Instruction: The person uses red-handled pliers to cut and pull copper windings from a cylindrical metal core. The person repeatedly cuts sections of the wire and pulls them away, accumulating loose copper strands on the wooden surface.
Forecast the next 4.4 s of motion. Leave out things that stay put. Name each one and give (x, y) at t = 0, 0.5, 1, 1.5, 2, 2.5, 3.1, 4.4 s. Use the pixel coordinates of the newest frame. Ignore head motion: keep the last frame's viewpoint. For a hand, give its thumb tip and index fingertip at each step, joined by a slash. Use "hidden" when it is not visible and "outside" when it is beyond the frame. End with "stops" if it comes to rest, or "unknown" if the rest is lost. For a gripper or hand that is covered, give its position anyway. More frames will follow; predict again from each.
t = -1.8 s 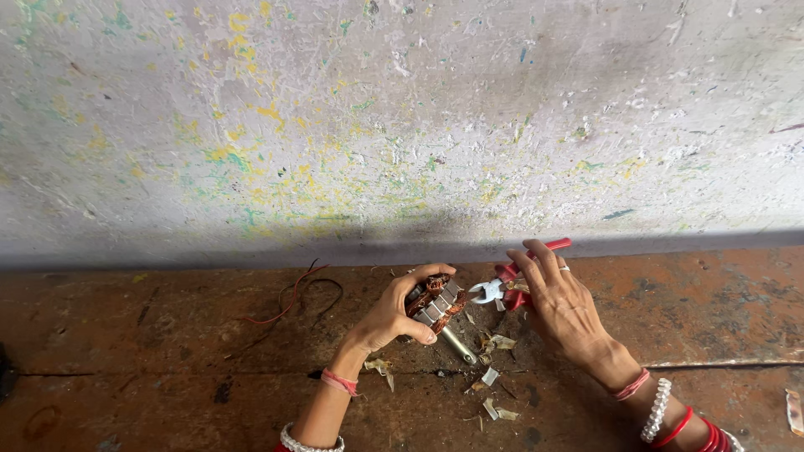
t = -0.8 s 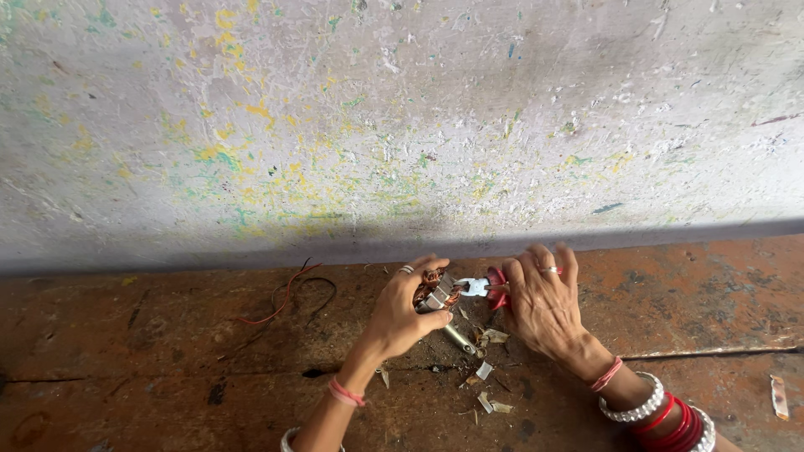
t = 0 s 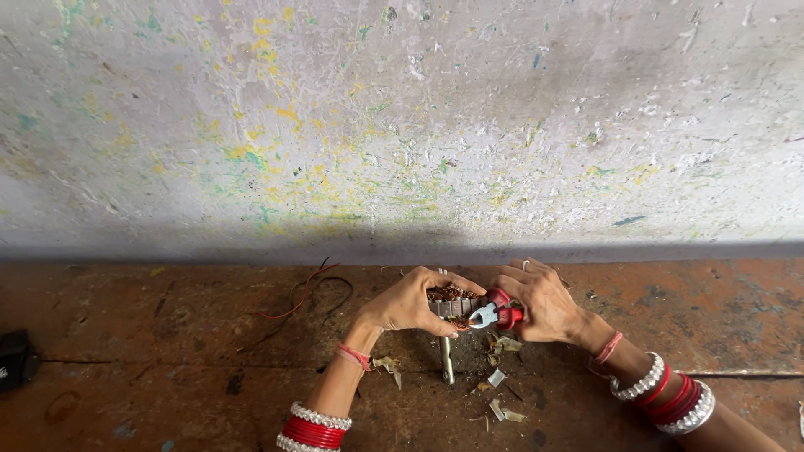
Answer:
red-handled pliers: (498, 310) (502, 300) (525, 297) (531, 304) (526, 296) (528, 306) (530, 301) (519, 297)
metal core with copper windings and shaft: (451, 306) (447, 302) (462, 300) (470, 301) (470, 299) (478, 298) (474, 298) (464, 299)
left hand: (452, 341)/(477, 298) (458, 341)/(467, 276) (475, 330)/(467, 286) (482, 323)/(466, 278) (484, 323)/(467, 276) (489, 318)/(474, 285) (473, 321)/(470, 278) (469, 324)/(472, 289)
right hand: (510, 316)/(500, 294) (507, 288)/(506, 268) (545, 306)/(526, 275) (554, 312)/(537, 277) (547, 311)/(550, 308) (551, 308)/(562, 287) (566, 297)/(566, 294) (519, 285)/(515, 270)

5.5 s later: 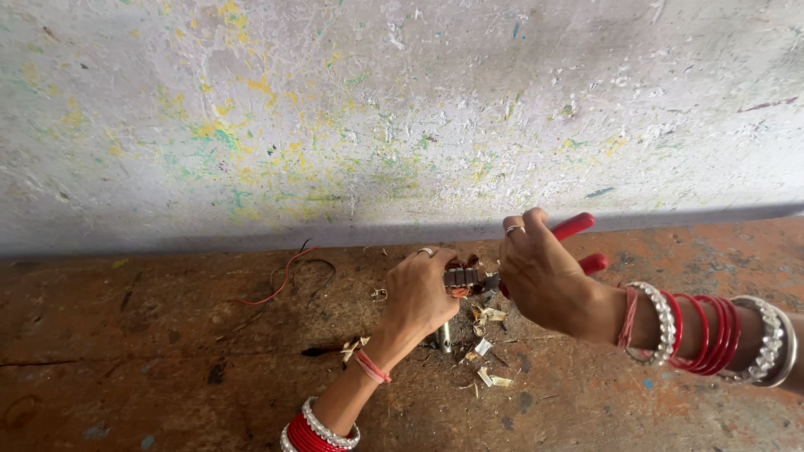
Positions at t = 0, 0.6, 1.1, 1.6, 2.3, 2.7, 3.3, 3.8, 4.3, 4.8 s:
red-handled pliers: (505, 280) (511, 281) (511, 281) (502, 275) (507, 301) (520, 308) (550, 296) stops
metal core with copper windings and shaft: (462, 277) (464, 281) (445, 280) (438, 280) (440, 282) (442, 283) (438, 281) (444, 280) stops
left hand: (446, 290)/(449, 257) (448, 286)/(450, 263) (430, 287)/(443, 265) (435, 293)/(442, 264) (421, 292)/(435, 266) (439, 308)/(441, 264) (455, 299)/(441, 269) (460, 293)/(441, 258) (460, 290)/(441, 275) (463, 310)/(440, 262)
right hand: (526, 276)/(545, 257) (506, 280)/(515, 263) (495, 264)/(505, 256) (490, 263)/(493, 252) (517, 316)/(516, 296) (514, 337)/(519, 291) (462, 273)/(448, 259) (462, 261)/(453, 270) (467, 259)/(449, 259) (556, 347)/(532, 290)

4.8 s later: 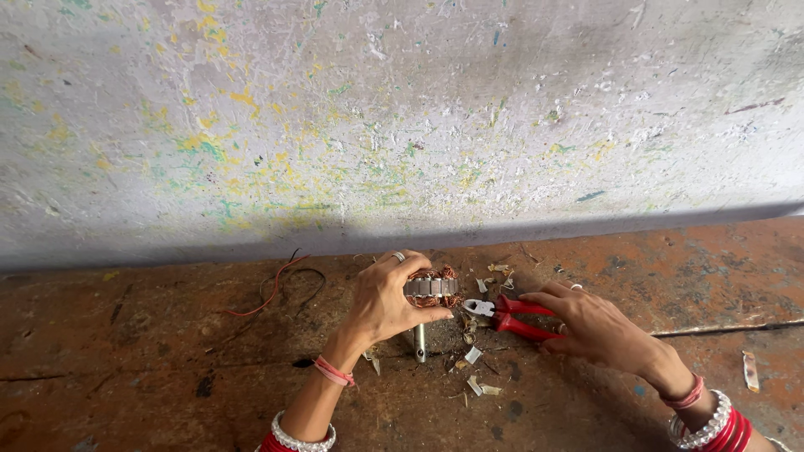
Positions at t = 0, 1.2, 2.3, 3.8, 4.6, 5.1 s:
red-handled pliers: (499, 311) (468, 294) (474, 297) (478, 280) (523, 302) (523, 302)
left hand: (449, 316)/(426, 268) (446, 309)/(429, 266) (423, 301)/(428, 271) (431, 311)/(435, 269) (441, 300)/(440, 272) (435, 296)/(436, 271)
right hand: (544, 351)/(519, 293) (508, 294)/(509, 286) (526, 303)/(514, 309) (495, 271)/(480, 251) (460, 321)/(460, 274) (457, 315)/(467, 289)

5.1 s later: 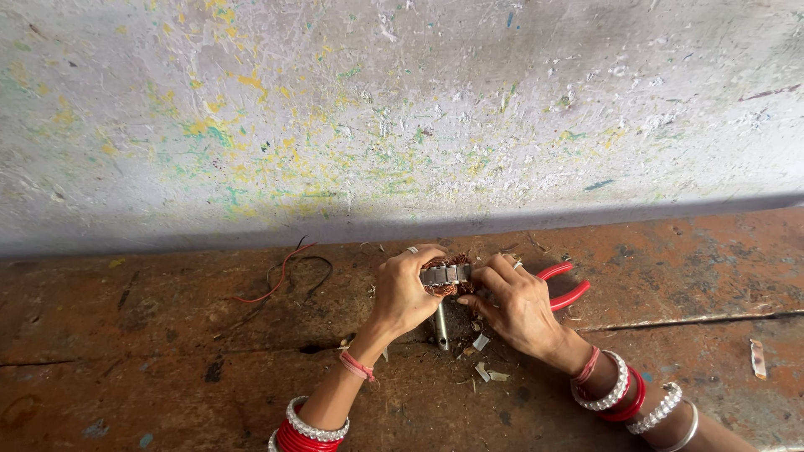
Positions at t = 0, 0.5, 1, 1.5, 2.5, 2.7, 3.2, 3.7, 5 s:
red-handled pliers: (533, 291) (533, 291) (533, 291) (533, 291) (521, 306) (520, 287) (531, 251) (512, 266) (505, 280)
metal core with copper windings and shaft: (445, 275) (441, 276) (443, 277) (440, 276) (437, 278) (435, 279) (425, 280) (434, 290) (439, 294)
left hand: (443, 285)/(445, 259) (445, 284)/(446, 258) (445, 283)/(444, 257) (441, 282)/(442, 256) (426, 304)/(436, 256) (432, 307)/(434, 262) (420, 273)/(421, 265) (433, 290)/(437, 278) (451, 282)/(443, 267)
right hand: (466, 303)/(477, 277) (470, 305)/(473, 276) (465, 303)/(482, 285) (464, 301)/(484, 295) (561, 315)/(528, 278) (556, 299)/(531, 285) (535, 264)/(539, 231) (537, 269)/(530, 225) (515, 277)/(521, 242)

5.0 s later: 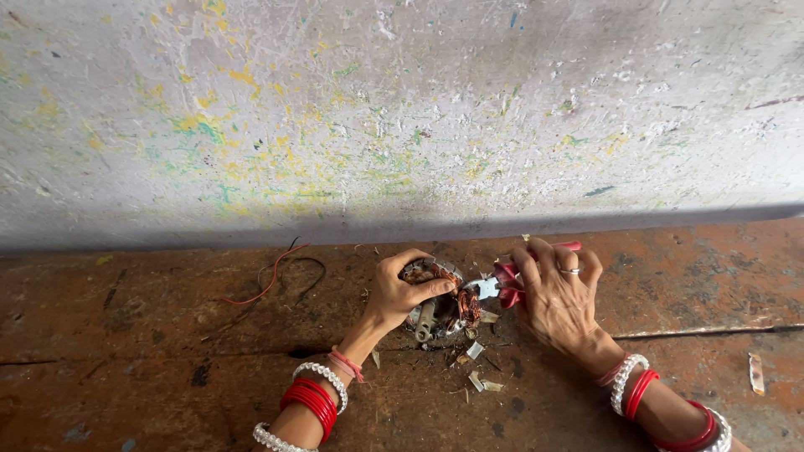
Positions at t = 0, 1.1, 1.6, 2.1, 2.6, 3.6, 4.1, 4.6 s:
red-handled pliers: (502, 286) (505, 283) (521, 289) (521, 289) (521, 289) (504, 297) (509, 276) (511, 271)
metal core with copper windings and shaft: (435, 299) (445, 291) (446, 292) (449, 292) (451, 293) (445, 299) stops
left hand: (447, 287)/(440, 271) (458, 288)/(439, 290) (452, 289)/(439, 295) (468, 298)/(443, 301) (463, 304)/(439, 305) (442, 271)/(433, 276) (429, 257)/(437, 264) (426, 256)/(422, 284)
right hand: (513, 284)/(521, 248) (504, 280)/(506, 267) (476, 294)/(475, 288) (483, 291)/(477, 290) (476, 295)/(484, 302) (552, 309)/(514, 261) (543, 285)/(539, 261) (535, 288)/(529, 234)

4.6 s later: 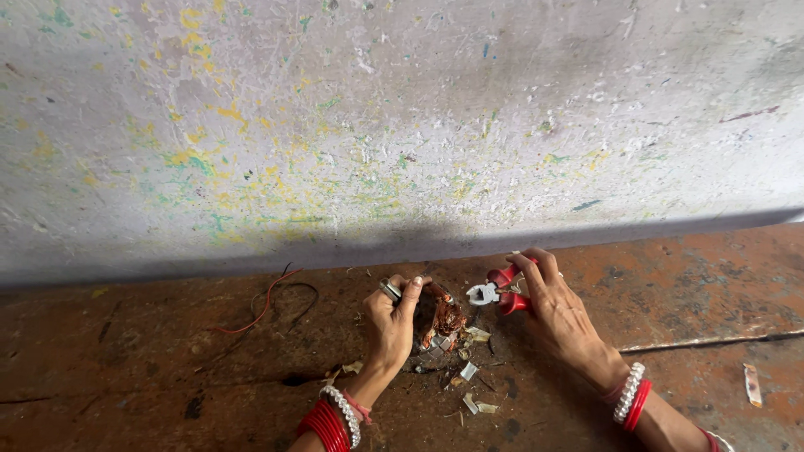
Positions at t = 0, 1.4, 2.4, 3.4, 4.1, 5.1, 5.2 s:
red-handled pliers: (500, 291) (486, 312) (486, 326) (512, 293) stops
metal core with copper windings and shaft: (433, 319) (432, 323) (427, 325) (427, 332) (405, 329) (412, 290) (419, 299)
left hand: (414, 281)/(412, 309) (428, 293)/(422, 282) (422, 302)/(426, 288) (450, 342)/(435, 280) (418, 306)/(399, 295) (422, 299)/(412, 275) (423, 306)/(425, 284)
right hand: (525, 307)/(516, 254) (496, 326)/(505, 283) (510, 337)/(495, 309) (539, 310)/(530, 264) (527, 308)/(519, 280) (528, 308)/(516, 268) (528, 302)/(515, 270)

